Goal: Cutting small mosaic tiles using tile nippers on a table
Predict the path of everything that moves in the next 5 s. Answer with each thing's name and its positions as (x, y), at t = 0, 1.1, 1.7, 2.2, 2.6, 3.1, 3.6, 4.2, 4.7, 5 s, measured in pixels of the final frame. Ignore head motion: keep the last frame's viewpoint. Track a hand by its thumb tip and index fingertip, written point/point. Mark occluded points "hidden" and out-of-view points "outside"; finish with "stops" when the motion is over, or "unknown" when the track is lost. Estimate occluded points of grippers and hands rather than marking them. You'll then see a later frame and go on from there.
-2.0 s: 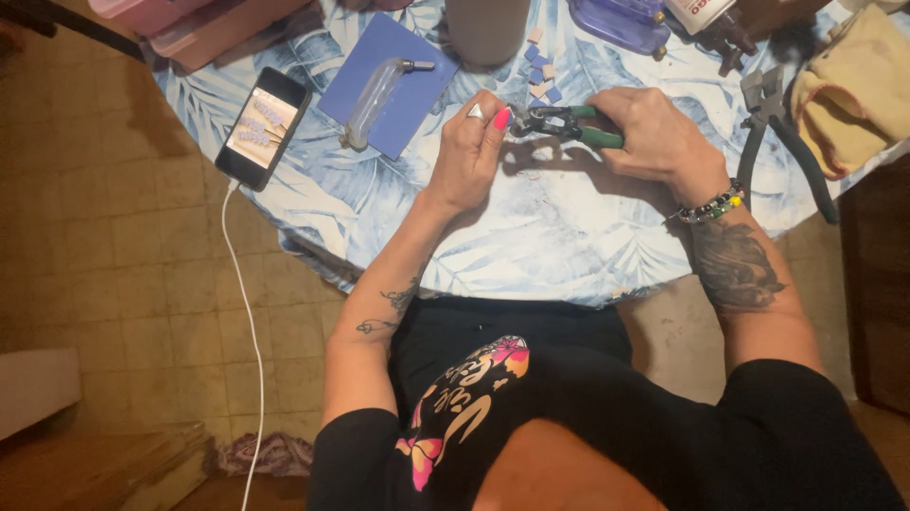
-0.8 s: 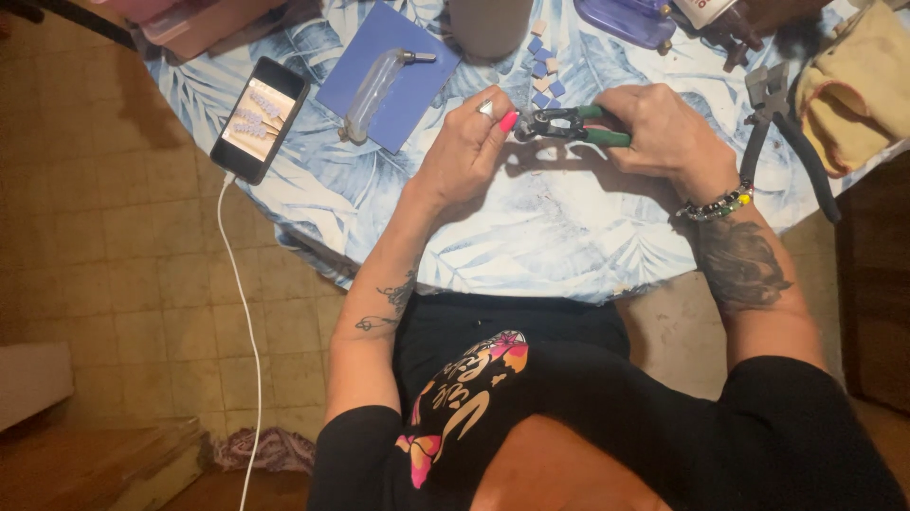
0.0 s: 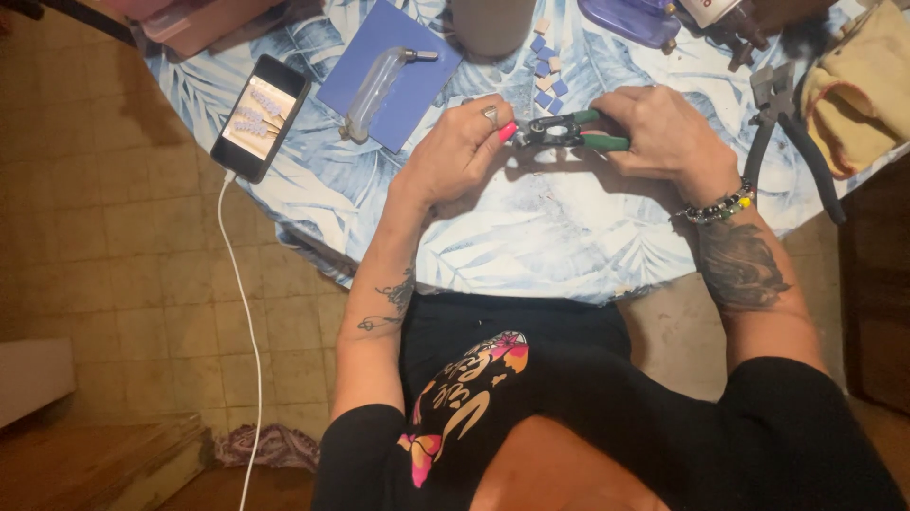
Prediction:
right hand: (593, 136)/(605, 120) (608, 128)/(604, 118) (608, 138)/(598, 116) (609, 133)/(608, 123) (609, 137)/(595, 108) (611, 131)/(607, 120) (612, 136)/(596, 104) stops

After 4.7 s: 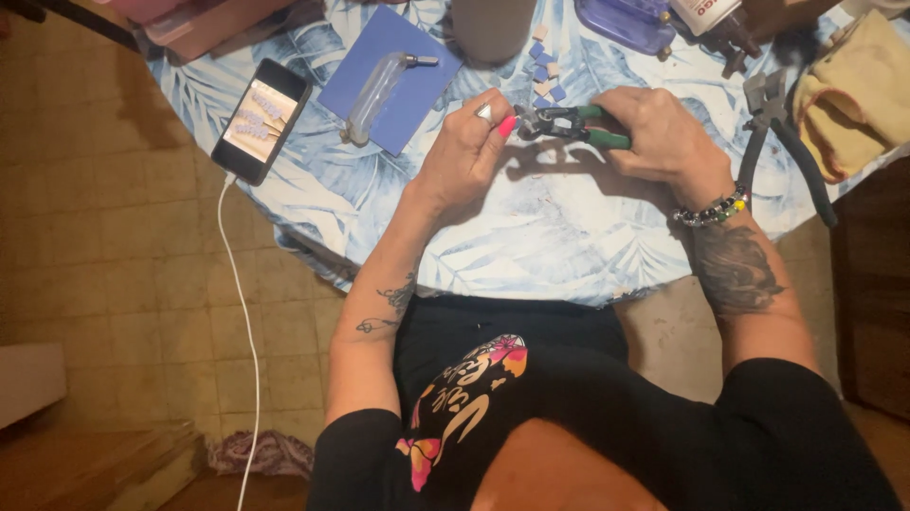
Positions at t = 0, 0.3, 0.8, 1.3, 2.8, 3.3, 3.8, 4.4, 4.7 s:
green-handled tile nippers: (576, 124) (576, 124) (575, 123) (576, 125) (576, 131) (578, 133) (577, 133) (577, 112) (592, 98)
left hand: (507, 115)/(489, 148) (511, 112)/(489, 149) (508, 115)/(493, 144) (506, 115)/(489, 145) (510, 127)/(493, 147) (509, 132)/(491, 149) (508, 130)/(494, 149) (528, 132)/(523, 156) (529, 123)/(518, 156)
right hand: (612, 144)/(599, 122) (609, 143)/(592, 111) (604, 137)/(599, 120) (606, 136)/(604, 127) (602, 139)/(598, 127) (603, 137)/(598, 125) (602, 139)/(602, 127) (538, 139)/(544, 131) (545, 130)/(546, 112)

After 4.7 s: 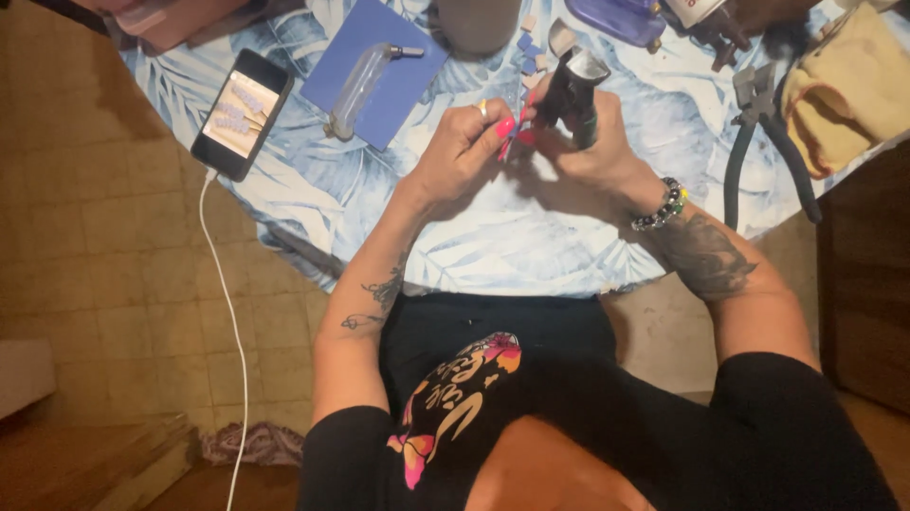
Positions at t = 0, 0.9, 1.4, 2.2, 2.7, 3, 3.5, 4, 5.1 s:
green-handled tile nippers: (577, 94) (549, 102) (542, 113) (553, 113) (551, 119) (552, 119) (553, 121) (552, 121) (546, 113)
small blue mosaic tile: (515, 129) (471, 100) (476, 96) (489, 102) (487, 109) (489, 107) (489, 102) stops
left hand: (512, 121)/(502, 154) (463, 95)/(470, 132) (468, 96)/(460, 112) (484, 107)/(472, 114) (478, 103)/(477, 126) (481, 99)/(480, 120) (481, 95)/(484, 119) (480, 98)/(485, 123) (469, 98)/(477, 124)
right hand: (530, 127)/(531, 108) (560, 124)/(553, 91) (552, 127)/(551, 95) (566, 139)/(562, 97) (568, 147)/(558, 104) (567, 145)/(558, 103) (569, 145)/(564, 115) (569, 143)/(566, 116) (557, 133)/(556, 103)

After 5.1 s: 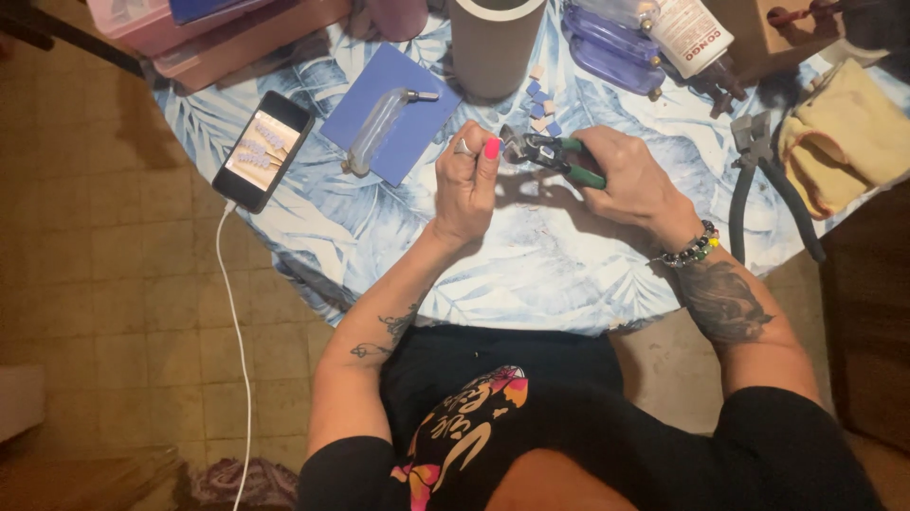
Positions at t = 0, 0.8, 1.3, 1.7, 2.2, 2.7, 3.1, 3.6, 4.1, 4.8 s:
green-handled tile nippers: (557, 156) (601, 158) (575, 138) (558, 154) (559, 154) (563, 156) (564, 157) (569, 148) (572, 153) (578, 151)
small blue mosaic tile: (502, 146) (555, 165) (505, 137) (500, 142) (504, 139) (507, 140) (510, 142) (509, 142) (513, 147) (508, 153)
left hand: (489, 143)/(495, 167) (553, 170)/(553, 196) (498, 137)/(505, 169) (489, 137)/(497, 171) (497, 138)/(491, 169) (498, 138)/(493, 170) (498, 137)/(494, 169) (502, 137)/(473, 175) (507, 142)/(476, 182) (502, 144)/(490, 179)
right hand: (569, 175)/(567, 148) (560, 171)/(565, 154) (573, 160)/(580, 128) (569, 174)/(569, 140) (570, 178)/(567, 142) (571, 176)/(571, 149) (570, 174)/(575, 154) (584, 151)/(601, 127) (592, 143)/(614, 129) (588, 171)/(590, 154)

